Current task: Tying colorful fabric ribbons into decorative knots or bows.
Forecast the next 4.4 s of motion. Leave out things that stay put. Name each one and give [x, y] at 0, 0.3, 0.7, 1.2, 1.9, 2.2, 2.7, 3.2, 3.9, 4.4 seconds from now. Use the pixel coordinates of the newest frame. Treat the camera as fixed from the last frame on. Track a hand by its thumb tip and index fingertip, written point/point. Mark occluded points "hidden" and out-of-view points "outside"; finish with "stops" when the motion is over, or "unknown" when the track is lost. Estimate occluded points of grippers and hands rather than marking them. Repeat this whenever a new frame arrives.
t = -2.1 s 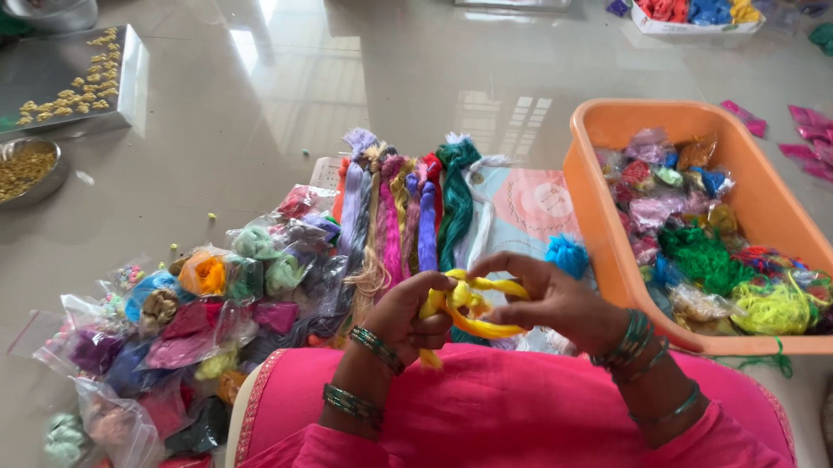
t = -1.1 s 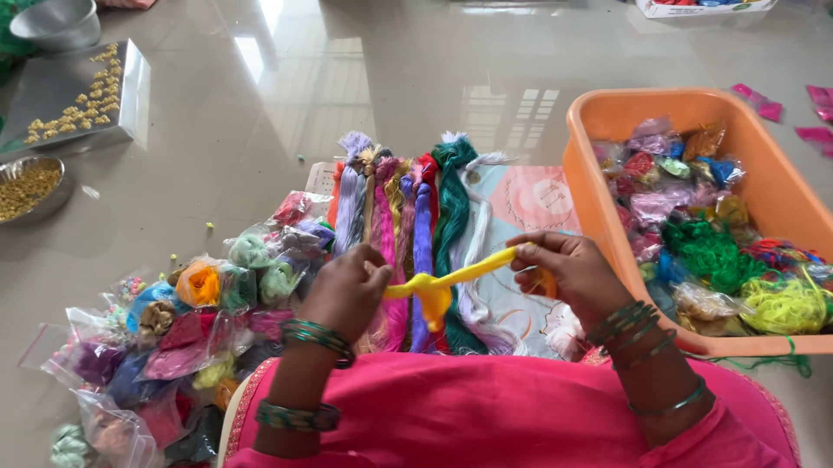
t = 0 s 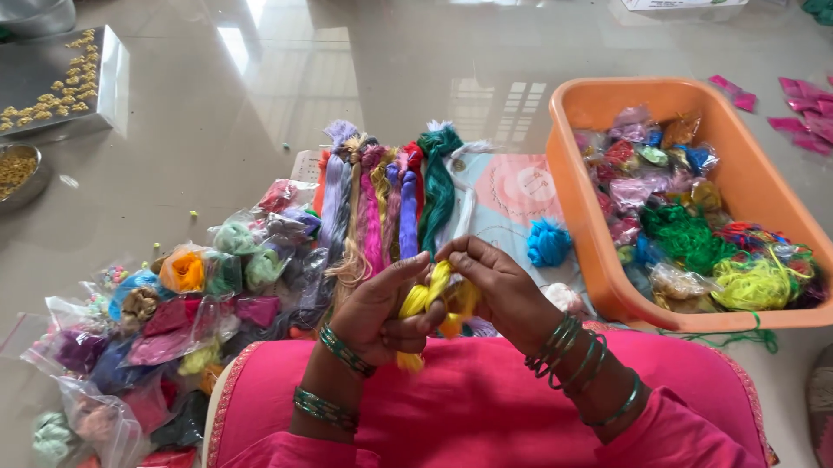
yellow thread skein: [432, 296] [451, 300] [435, 305] [441, 308] [467, 295] [475, 298] [444, 284] [447, 285] [412, 311] [434, 310]
left hand: [414, 254]/[433, 285] [432, 278]/[441, 292] [442, 282]/[453, 292] [436, 273]/[451, 297] [460, 303]/[462, 265] [463, 296]/[465, 297] [423, 266]/[427, 282] [420, 266]/[413, 263] [401, 260]/[420, 277] [429, 277]/[446, 313]
right hand: [458, 255]/[442, 258] [467, 258]/[451, 259] [458, 265]/[438, 263] [453, 263]/[426, 257] [471, 262]/[460, 254] [473, 268]/[460, 267] [461, 301]/[453, 276] [472, 268]/[469, 272] [440, 350]/[424, 342] [456, 273]/[438, 269]

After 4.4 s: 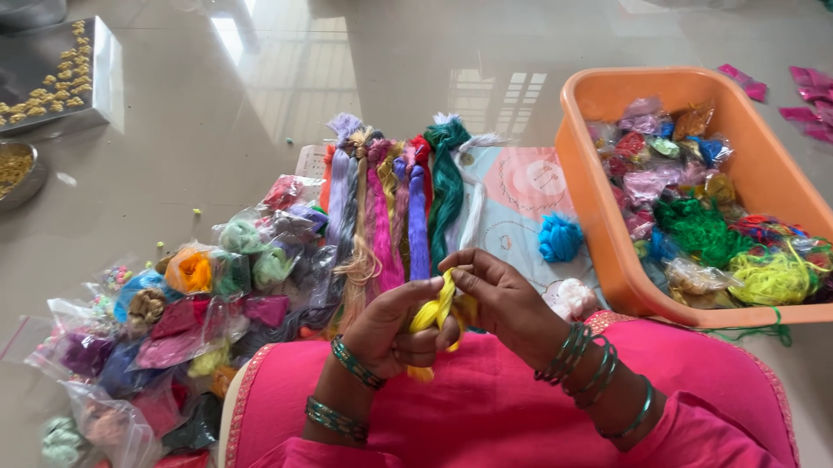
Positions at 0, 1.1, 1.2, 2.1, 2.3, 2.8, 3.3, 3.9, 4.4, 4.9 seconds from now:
yellow thread skein: [436, 313] [470, 328] [473, 329] [451, 310] [454, 301] [461, 300] [450, 285] [460, 288] [440, 283] [438, 271]
left hand: [431, 279]/[448, 316] [462, 323]/[453, 295] [464, 322]/[449, 290] [448, 302]/[439, 275] [436, 292]/[431, 272] [442, 300]/[434, 271] [438, 282]/[429, 259] [435, 278]/[436, 284] [419, 279]/[429, 285] [423, 271]/[427, 279]
right hand: [459, 275]/[440, 271] [462, 275]/[449, 272] [463, 277]/[451, 274] [457, 271]/[440, 268] [459, 273]/[449, 263] [454, 311]/[434, 288] [459, 284]/[443, 281] [472, 267]/[457, 264] [480, 261]/[465, 253] [478, 265]/[468, 252]

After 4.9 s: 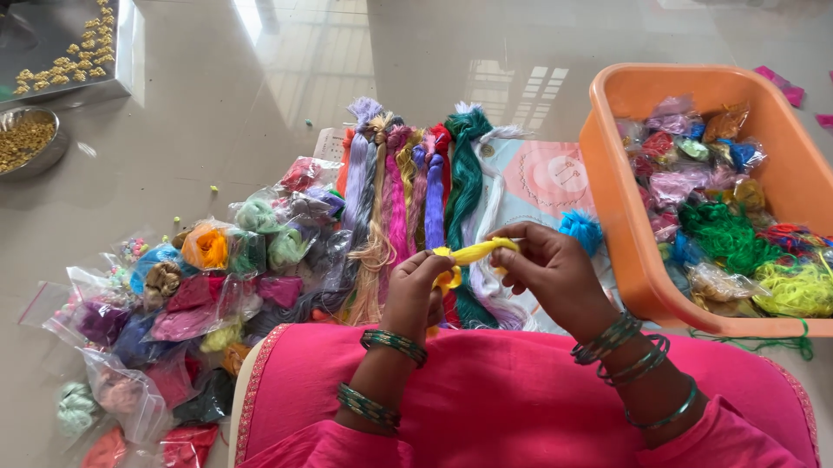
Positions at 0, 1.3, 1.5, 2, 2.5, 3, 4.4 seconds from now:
yellow thread skein: [461, 259] [497, 306] [543, 244] [537, 201] [562, 181] [563, 195] [563, 195]
left hand: [445, 258]/[449, 266] [484, 264]/[502, 271] [454, 260]/[470, 258] [429, 249]/[445, 250] [435, 253]/[451, 254] [438, 257]/[454, 259] [437, 258]/[443, 247]
right hand: [503, 254]/[493, 241] [493, 261]/[475, 266] [544, 213]/[529, 221] [506, 236]/[520, 210] [529, 202]/[531, 200] [506, 213]/[510, 202] [566, 157]/[546, 174]

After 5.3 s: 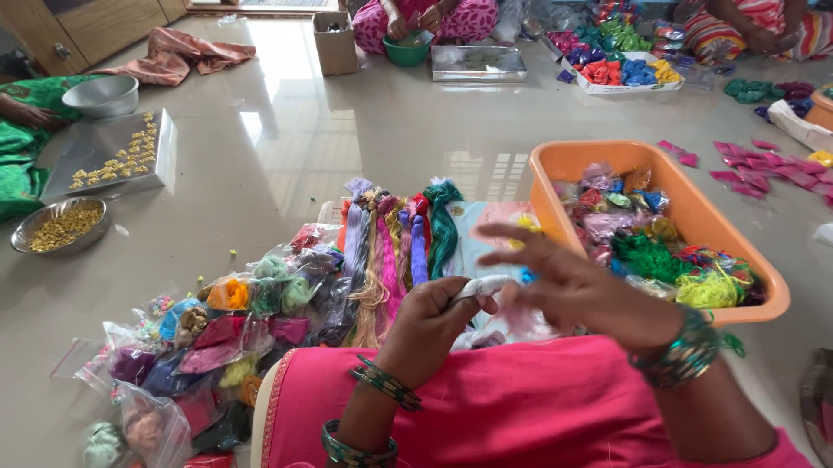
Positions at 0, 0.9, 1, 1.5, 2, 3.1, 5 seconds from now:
white thread skein: [484, 287] [502, 168] [501, 177] [467, 192] [500, 193] [578, 186] [588, 333]
left hand: [480, 296]/[490, 310] [419, 288]/[428, 287] [433, 313]/[421, 300] [474, 204]/[473, 195] [423, 310]/[400, 294] [430, 293]/[424, 283] [468, 284]/[478, 277]
right hand: [514, 291]/[481, 259] [623, 6]/outside [591, 36]/[572, 26] [473, 187]/[459, 178] [580, 88]/[563, 81] [606, 93]/[581, 90] [668, 347]/[662, 310]

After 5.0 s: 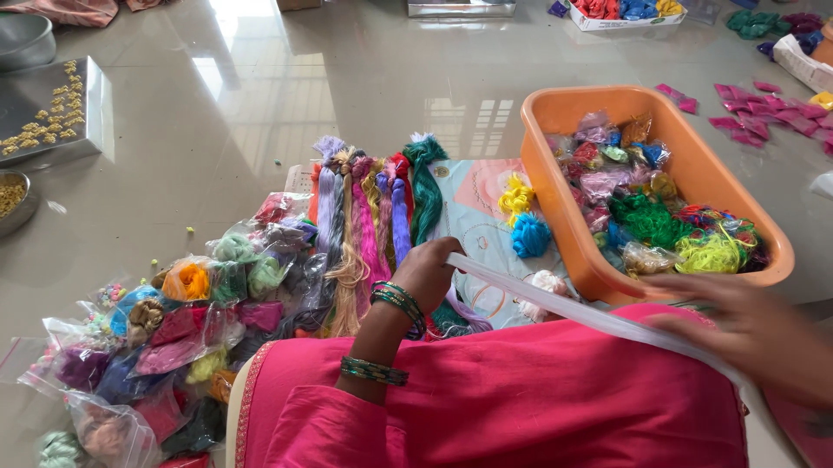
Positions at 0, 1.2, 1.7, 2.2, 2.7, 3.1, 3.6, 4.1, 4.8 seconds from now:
white thread skein: [579, 313] [544, 248] [532, 249] [488, 299] [505, 253] [452, 213] [410, 236] [427, 240] [422, 241]
left hand: [450, 264]/[461, 255] [448, 280]/[449, 307] [419, 251]/[422, 274] [388, 229]/[404, 237] [469, 253]/[496, 288] [465, 249]/[483, 271] [416, 231]/[441, 228] [428, 239]/[446, 244] [426, 243]/[427, 257]
right hand: [663, 327]/[657, 285] [623, 225]/[609, 238] [616, 254]/[604, 250] [546, 340]/[536, 326] [552, 213]/[534, 186] [463, 179]/[452, 163] [457, 228]/[444, 208] [456, 240]/[456, 229] [453, 248]/[442, 247]

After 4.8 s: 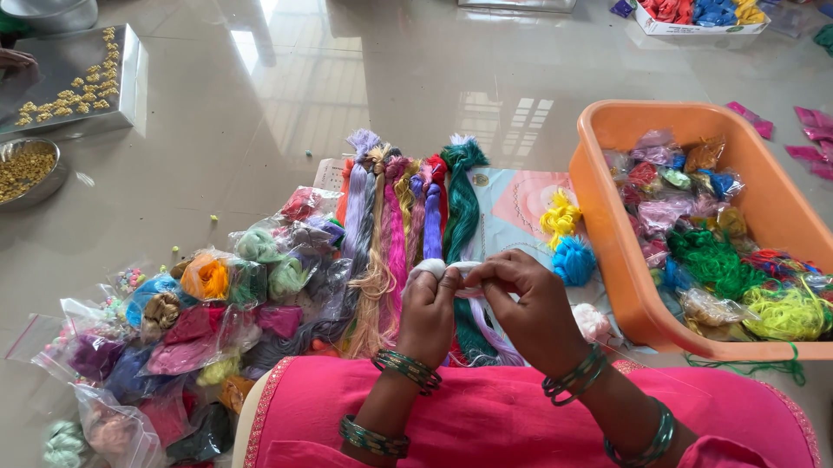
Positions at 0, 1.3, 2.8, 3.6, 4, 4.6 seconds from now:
white thread skein: [449, 269] [448, 274] [471, 279] [464, 264] [478, 279] [493, 283]
left hand: [453, 269]/[453, 284] [441, 276]/[451, 292] [463, 286]/[462, 285] [417, 269]/[426, 275] [434, 279]/[438, 275] [449, 288]/[459, 301]
right hand: [485, 284]/[472, 282] [460, 297]/[457, 276] [474, 294]/[477, 281] [533, 238]/[514, 253] [544, 249]/[522, 267] [550, 245]/[529, 262]

